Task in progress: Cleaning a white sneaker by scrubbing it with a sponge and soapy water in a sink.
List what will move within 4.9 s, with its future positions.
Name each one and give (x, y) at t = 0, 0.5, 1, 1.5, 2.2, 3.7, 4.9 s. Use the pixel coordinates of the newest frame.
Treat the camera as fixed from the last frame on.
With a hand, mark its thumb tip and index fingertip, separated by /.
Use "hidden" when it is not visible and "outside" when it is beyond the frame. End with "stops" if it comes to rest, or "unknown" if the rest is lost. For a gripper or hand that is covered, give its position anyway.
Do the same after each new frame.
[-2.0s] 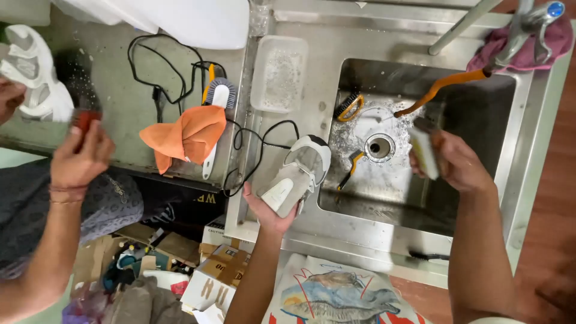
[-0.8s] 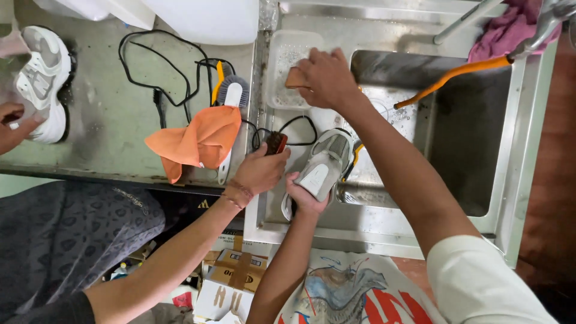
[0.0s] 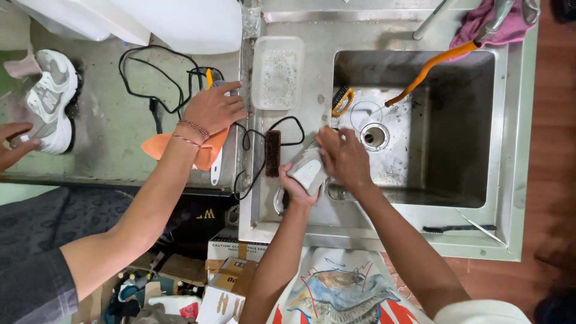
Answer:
white and grey sneaker: (304, 169) (310, 163) (314, 162) (311, 165) (314, 166) (313, 164) (309, 163)
wooden block scrub brush: (325, 140) (328, 158) (331, 170) (348, 147) (334, 178) (331, 185) (339, 165)
right hand: (322, 148)/(321, 131) (322, 166)/(322, 146) (328, 176)/(331, 155) (341, 156)/(350, 139) (329, 180)/(340, 162) (327, 188)/(337, 169) (328, 169)/(339, 149)

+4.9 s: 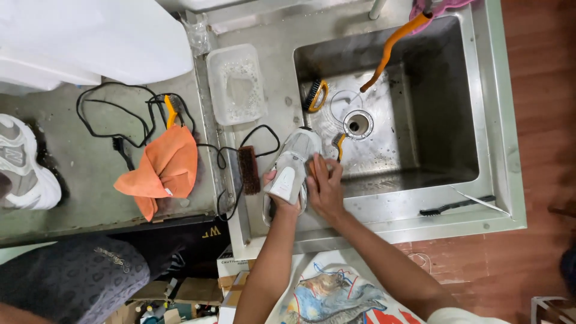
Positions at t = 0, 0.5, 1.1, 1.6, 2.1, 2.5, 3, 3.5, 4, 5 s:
wooden block scrub brush: (318, 167) (299, 136) (306, 153) (306, 176) (308, 178) (312, 190) (321, 178) (324, 160) (323, 169) (315, 140)
left hand: (274, 171)/(282, 165) (273, 164)/(284, 157) (276, 168)/(287, 161) (273, 165)/(283, 161) (272, 166)/(282, 168) (273, 168)/(281, 163) (270, 168)/(278, 160) (273, 162)/(280, 148) (271, 168)/(275, 157) (267, 172)/(274, 166)
right hand: (308, 174)/(314, 152) (294, 152)/(290, 130) (299, 162)/(299, 138) (305, 181)/(304, 160) (304, 184)/(305, 164) (309, 193)/(312, 172) (316, 182)/(324, 161) (316, 166)/(323, 143) (319, 174)/(322, 150) (312, 146)/(316, 122)

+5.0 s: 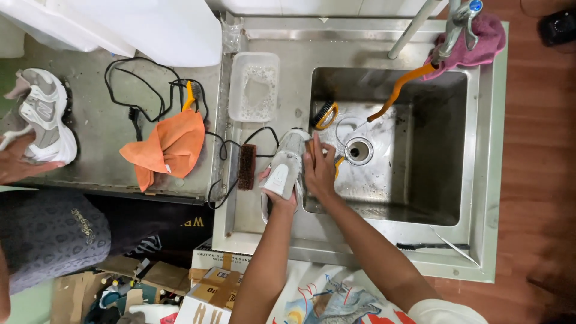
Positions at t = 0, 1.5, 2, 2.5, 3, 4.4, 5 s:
white and grey sneaker: (284, 169) (291, 167) (291, 170) (291, 168) (292, 169) (287, 183) (293, 182)
wooden block scrub brush: (313, 148) (299, 185) (311, 188) (316, 181) (331, 155) (303, 178) (316, 164)
left hand: (263, 169)/(270, 166) (258, 170)/(270, 160) (265, 167)/(275, 163) (264, 166)/(274, 162) (265, 163)/(283, 153) (286, 190)/(300, 183) (289, 200)/(295, 178)
right hand: (309, 153)/(318, 133) (295, 196)/(290, 171) (306, 194)/(314, 172) (308, 184)/(323, 164) (322, 156)/(340, 138) (308, 186)/(298, 173) (309, 177)/(314, 154)

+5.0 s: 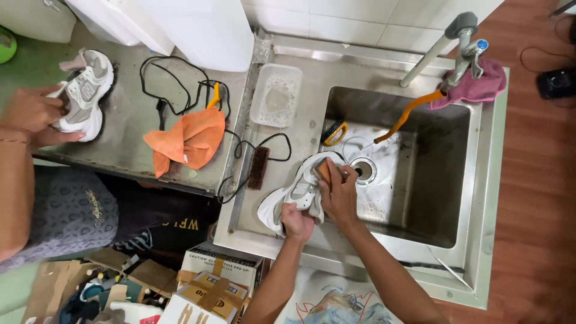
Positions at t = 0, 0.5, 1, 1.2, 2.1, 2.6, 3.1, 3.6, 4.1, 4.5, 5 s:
white and grey sneaker: (301, 189) (298, 187) (300, 180) (297, 173) (296, 171) (294, 173) (295, 171) (298, 172) (297, 170) (300, 168) (300, 173)
wooden block scrub brush: (327, 171) (305, 198) (335, 172) (318, 179) (296, 192) (313, 172) (311, 170) (295, 188) (283, 187) (291, 176) (294, 189)
left hand: (295, 205)/(303, 186) (292, 202)/(297, 202) (278, 186)/(295, 173) (267, 167)/(292, 165) (277, 170)/(286, 172) (278, 174)/(289, 164) (279, 174)/(291, 162) (278, 170)/(286, 166) (274, 168)/(287, 169) (279, 167)/(292, 170) (281, 169)/(291, 173)
right hand: (319, 182)/(326, 161) (305, 206)/(302, 186) (333, 179)/(336, 159) (315, 188)/(316, 167) (295, 198)/(292, 181) (307, 181)/(308, 164) (304, 186)/(301, 170) (291, 195)/(290, 176) (284, 191)/(280, 175) (287, 187)/(282, 171) (294, 191)/(291, 176)

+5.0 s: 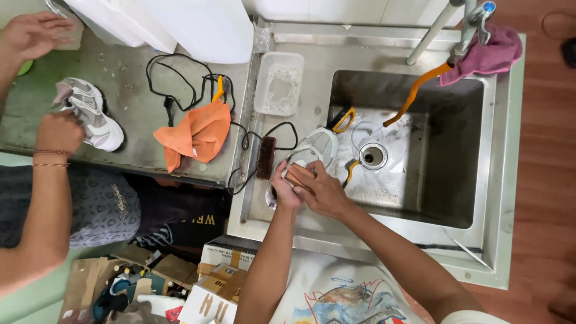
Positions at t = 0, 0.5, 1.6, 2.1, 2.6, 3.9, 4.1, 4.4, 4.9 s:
white and grey sneaker: (306, 160) (301, 169) (293, 161) (297, 167) (299, 164) (300, 169) (292, 174) (289, 176) (287, 174)
wooden block scrub brush: (300, 176) (315, 144) (298, 148) (304, 149) (312, 161) (331, 193) (323, 189) (320, 185) (302, 106)
left hand: (287, 157)/(297, 160) (294, 169)/(305, 162) (288, 161)/(301, 157) (297, 161)/(311, 157) (298, 160)/(313, 154) (291, 165)/(305, 159) (286, 167)/(300, 167) (286, 164)/(299, 167) (289, 168)/(296, 168)
right hand: (301, 178)/(297, 163) (310, 157)/(309, 137) (297, 159)/(291, 139) (301, 156)/(300, 136) (305, 170)/(312, 149) (326, 201)/(336, 176) (319, 196)/(327, 171) (316, 193)/(325, 167) (298, 118)/(301, 93)

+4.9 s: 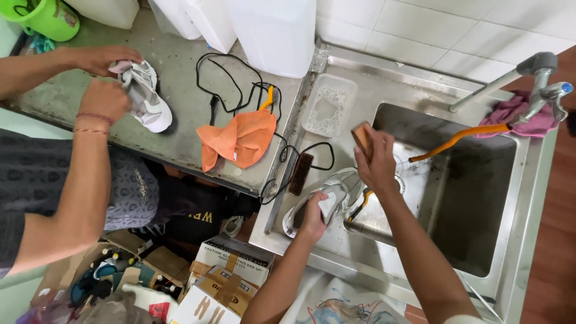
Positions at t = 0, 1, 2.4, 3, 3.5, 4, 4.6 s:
white and grey sneaker: (326, 198) (323, 197) (330, 193) (335, 193) (336, 193) (338, 192) (342, 192)
wooden block scrub brush: (363, 140) (334, 193) (343, 198) (334, 218) (337, 213) (346, 205) (334, 206)
left hand: (330, 193)/(334, 193) (313, 202)/(330, 195) (313, 198)/(333, 192) (310, 191)/(329, 185) (314, 188)/(332, 184) (317, 191)/(334, 185) (318, 191)/(327, 198)
right hand: (355, 149)/(365, 127) (332, 203)/(332, 185) (341, 207)/(345, 188) (336, 224)/(335, 205) (338, 222)/(339, 203) (345, 217)/(347, 199) (330, 219)/(330, 206)

